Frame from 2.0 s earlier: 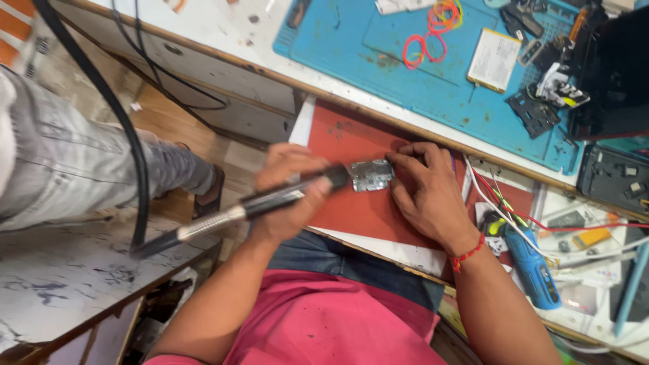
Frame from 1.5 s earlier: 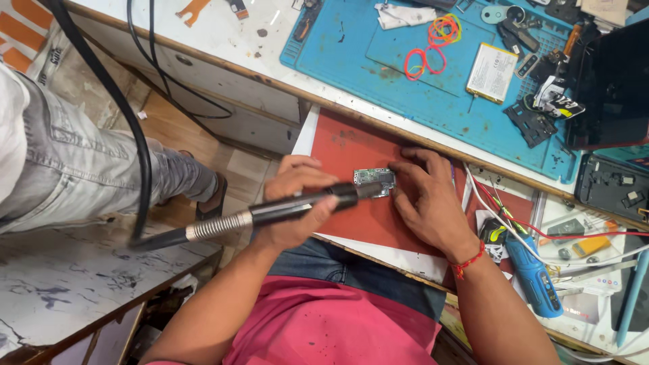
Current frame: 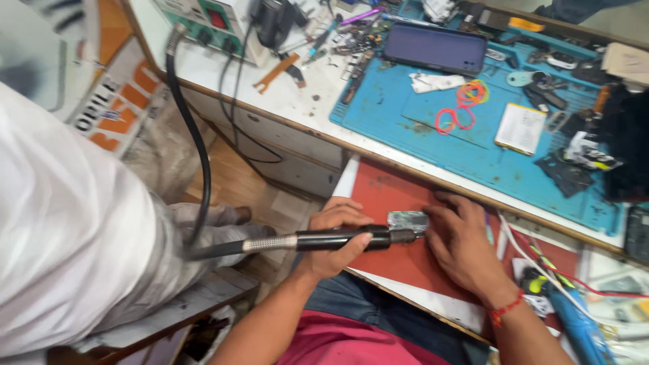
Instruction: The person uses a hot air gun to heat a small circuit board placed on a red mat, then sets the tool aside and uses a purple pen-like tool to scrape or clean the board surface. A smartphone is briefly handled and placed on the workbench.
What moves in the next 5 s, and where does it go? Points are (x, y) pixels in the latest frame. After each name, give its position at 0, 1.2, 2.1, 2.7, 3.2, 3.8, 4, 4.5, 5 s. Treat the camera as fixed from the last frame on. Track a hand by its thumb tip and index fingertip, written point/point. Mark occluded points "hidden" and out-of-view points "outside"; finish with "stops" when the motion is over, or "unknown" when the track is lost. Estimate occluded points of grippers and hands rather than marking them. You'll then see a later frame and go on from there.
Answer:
left hand: (370, 238)/(368, 224) (374, 242)/(370, 227) (371, 234)/(368, 221) (361, 222)/(357, 214) (360, 222)/(357, 208) (371, 243)/(370, 229) (370, 238)/(368, 227) (374, 240)/(370, 226) (369, 237)/(366, 222)

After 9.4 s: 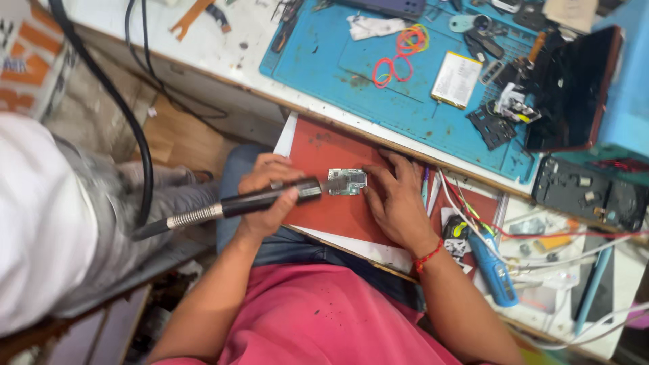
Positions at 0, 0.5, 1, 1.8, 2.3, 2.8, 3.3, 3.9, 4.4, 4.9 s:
black hot air gun: (272, 198) (266, 204) (270, 203) (258, 199) (261, 198) (258, 195) (261, 194) (257, 199) stops
left hand: (297, 191)/(297, 178) (294, 197)/(292, 184) (294, 200)/(292, 185) (288, 195)/(284, 181) (287, 192)/(281, 178) (282, 186)/(278, 173) (290, 191)/(283, 175) (283, 191)/(280, 179) (280, 189)/(277, 179) (278, 184)/(275, 173)
right hand: (366, 191)/(367, 168) (358, 185)/(359, 163) (356, 187)/(355, 165) (359, 187)/(357, 166) (360, 187)/(358, 166) (358, 188)/(357, 165) (358, 187)/(356, 165) (360, 188)/(358, 165) (350, 190)/(362, 158) (356, 196)/(358, 164)

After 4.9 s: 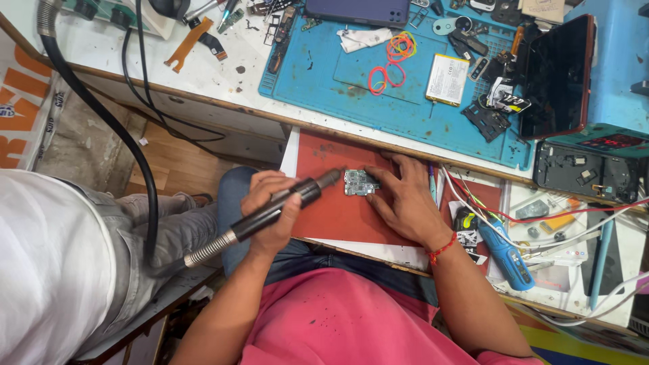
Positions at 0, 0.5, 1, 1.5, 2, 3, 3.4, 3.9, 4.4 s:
black hot air gun: (277, 210) (285, 210) (289, 204) (291, 206) (287, 206) (286, 218) (280, 219) (278, 226) (281, 233)
small circuit board: (362, 182) (363, 183) (364, 180) (365, 186) (359, 181) (356, 194) stops
left hand: (298, 195)/(293, 186) (302, 202)/(296, 194) (304, 198)/(298, 187) (307, 201)/(301, 190) (309, 200)/(303, 189) (317, 210)/(310, 194) (310, 204)/(305, 190) (313, 207)/(309, 193) (320, 212)/(315, 196)
right hand: (371, 198)/(369, 167) (371, 198)/(369, 169) (371, 198)/(367, 168) (374, 202)/(365, 174) (376, 196)/(374, 166) (376, 194)/(370, 170) (377, 199)/(371, 176) (381, 181)/(378, 159) outside

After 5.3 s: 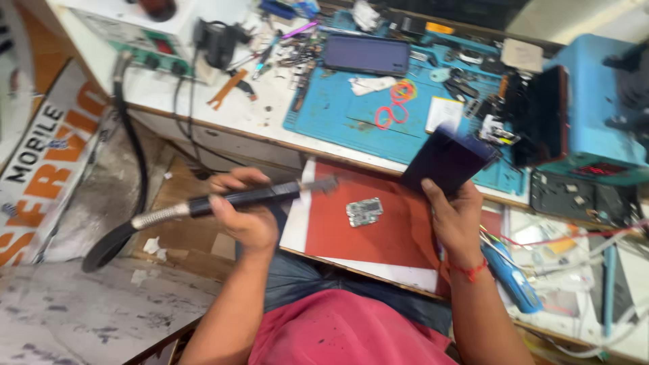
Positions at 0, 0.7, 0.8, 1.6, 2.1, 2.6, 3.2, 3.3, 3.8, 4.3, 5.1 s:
black hot air gun: (246, 199) (221, 79) (204, 55) (208, 24) (208, 41) stops
glossy blue smartphone: (447, 164) (456, 168) (470, 173) (427, 172) (440, 173) (410, 133) (402, 123) (405, 123) (409, 120) stops
purple toothbrush: (437, 213) (437, 213) (437, 213) (437, 213) (437, 213) (437, 213) (437, 213) (437, 213) (433, 213) (430, 212) (411, 207)
left hand: (213, 197)/(237, 181) (182, 104)/(199, 85) (166, 81)/(183, 62) (202, 69)/(221, 77) (340, 184)/(337, 186) (364, 214)/(357, 197) (367, 219)/(361, 196) (366, 218)/(359, 197) (363, 221)/(353, 192) stops
right hand: (428, 181)/(433, 165) (467, 172)/(460, 151) (481, 178)/(455, 151) (459, 171)/(414, 157) (475, 169)/(427, 152) (456, 117)/(399, 115) (406, 140)/(428, 119) (406, 139)/(434, 120) (417, 189)/(427, 173) (428, 221)/(432, 214) (413, 224)/(410, 196)

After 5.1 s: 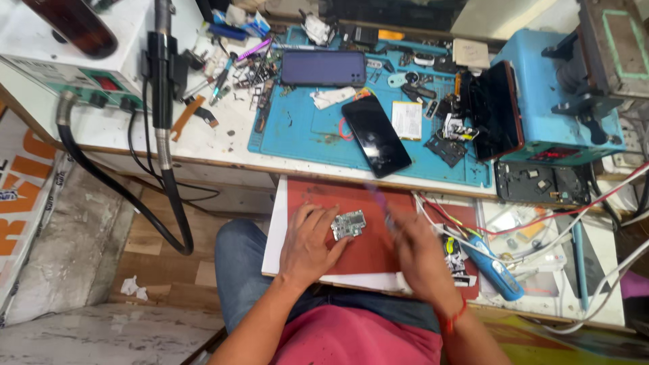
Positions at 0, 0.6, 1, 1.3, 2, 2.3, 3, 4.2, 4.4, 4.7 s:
glossy blue smartphone: (376, 136) (376, 136) (376, 136) (376, 136) (376, 136) (376, 136) (376, 136) (366, 120) (373, 129) (377, 128)
purple toothbrush: (389, 220) (384, 230) (373, 236) (373, 236) (366, 241) (377, 232) (381, 223) (419, 143) (421, 145) (425, 140)
left hand: (346, 240)/(336, 208) (348, 235)/(334, 204) (347, 235)/(334, 205) (347, 236)/(335, 206) (348, 234)/(333, 204) (348, 239)/(334, 208) (348, 238)/(337, 210) (347, 242)/(336, 220) stops
right hand: (396, 233)/(388, 206) (391, 241)/(380, 216) (382, 241)/(370, 225) (379, 243)/(367, 226) (387, 257)/(366, 231) (387, 260)/(370, 234) (389, 233)/(385, 221) (393, 144)/(388, 144) (397, 147)/(392, 149) (402, 153)/(415, 146)

